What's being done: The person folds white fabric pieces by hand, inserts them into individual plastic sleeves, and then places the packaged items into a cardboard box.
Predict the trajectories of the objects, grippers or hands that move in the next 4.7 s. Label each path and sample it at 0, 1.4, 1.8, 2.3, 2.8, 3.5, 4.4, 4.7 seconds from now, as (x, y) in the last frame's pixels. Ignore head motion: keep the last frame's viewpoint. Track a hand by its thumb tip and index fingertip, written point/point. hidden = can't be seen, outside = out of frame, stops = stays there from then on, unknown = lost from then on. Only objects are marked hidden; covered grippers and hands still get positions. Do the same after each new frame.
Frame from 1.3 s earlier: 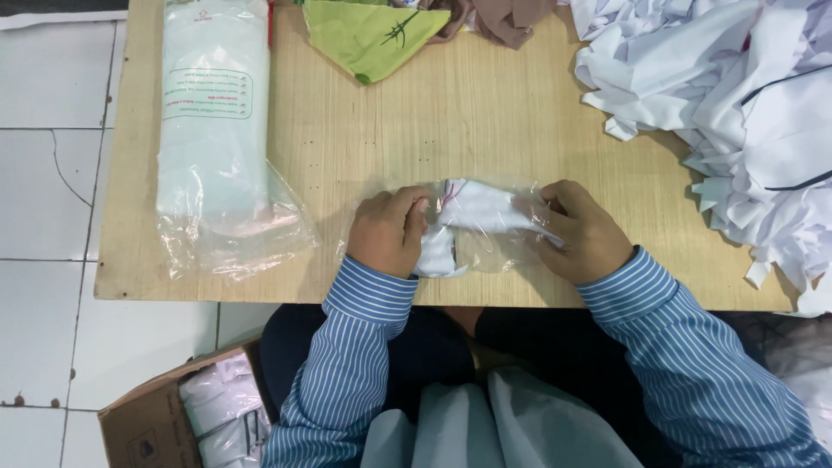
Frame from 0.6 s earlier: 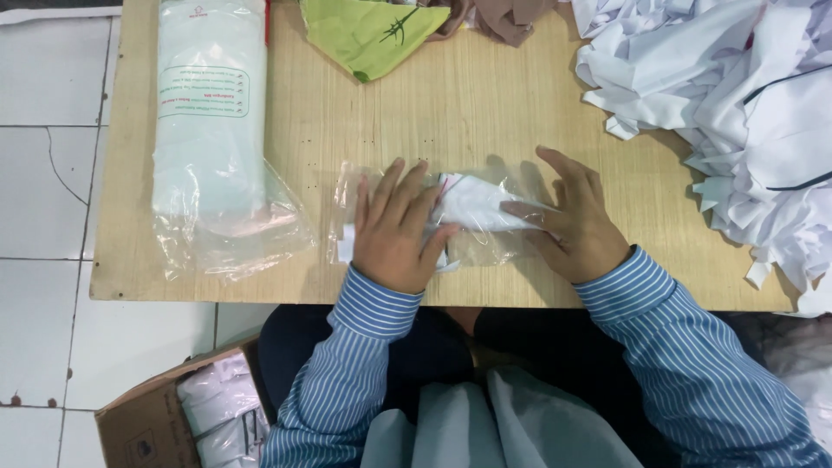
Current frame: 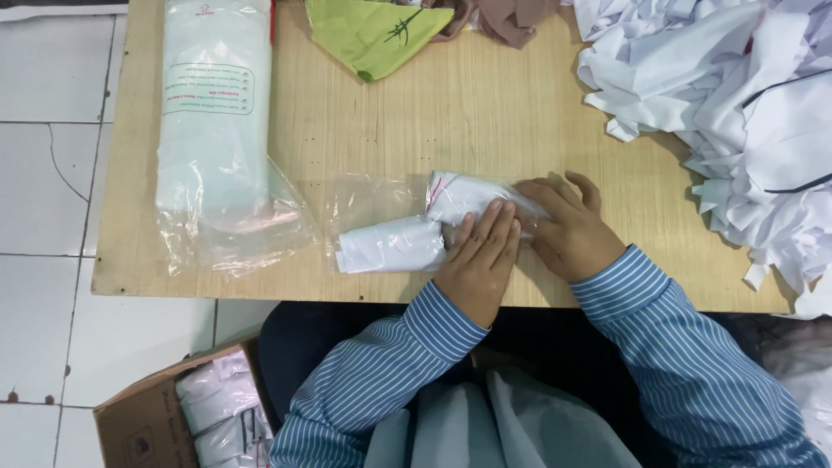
clear plastic sleeve: (429, 221) (456, 221) (464, 216) (488, 211) (493, 212) (496, 211) (482, 209) (503, 209)
folded white fabric with red trim: (473, 199) (475, 207) (482, 205) (490, 196) (488, 195) (485, 187) (456, 176) (468, 181)
folded white fabric with dark trim: (391, 246) (399, 223) (412, 222) (427, 226) stops
left hand: (521, 259)/(522, 222) (465, 228)/(433, 169) (486, 242)/(453, 168) (516, 273)/(493, 198) (512, 273)/(500, 204) (511, 266)/(506, 206) (516, 264)/(505, 196) (516, 260)/(483, 184)
right hand: (521, 236)/(518, 222) (511, 244)/(510, 216) (532, 263)/(520, 214) (562, 204)/(554, 208) (544, 228)/(555, 191) (546, 212)/(561, 183) (508, 239)/(529, 200) (591, 206)/(572, 180)

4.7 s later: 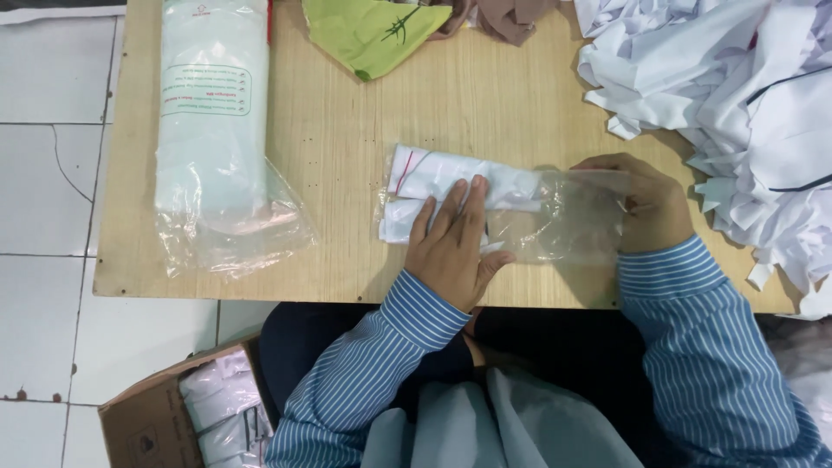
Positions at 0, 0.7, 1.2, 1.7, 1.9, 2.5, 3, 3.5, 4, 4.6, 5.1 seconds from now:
clear plastic sleeve: (501, 209) (515, 191) (584, 150) (546, 238) (524, 255) (516, 240) (513, 208) (515, 205) (503, 206) (508, 199) (478, 268)
folded white fabric with red trim: (464, 181) (489, 168) (536, 160) (516, 185) (496, 204) (490, 205) (489, 201) (495, 205) (485, 206) (486, 194) (451, 274)
folded white fabric with dark trim: (429, 224) (470, 222) (563, 215) (567, 182) (546, 201) (542, 204) (540, 195) (543, 205) (536, 203) (537, 203) (510, 258)
left hand: (513, 261)/(480, 184) (517, 170)/(504, 153) (571, 113)/(549, 126) (519, 238)/(535, 202) (502, 283)/(502, 279) (488, 282)/(499, 273) (502, 203)/(487, 213) (481, 180)/(471, 205) (468, 166)/(442, 159) (471, 220)/(464, 198) (447, 290)/(427, 269)
right hand: (591, 205)/(571, 179) (674, 138)/(641, 156) (615, 148)/(621, 141) (611, 262)/(584, 226) (554, 301)/(542, 281) (542, 296)/(532, 279) (554, 217)/(546, 216) (573, 183)/(570, 178) (498, 276)/(511, 207) (508, 245)/(527, 187) (509, 261)/(506, 251)

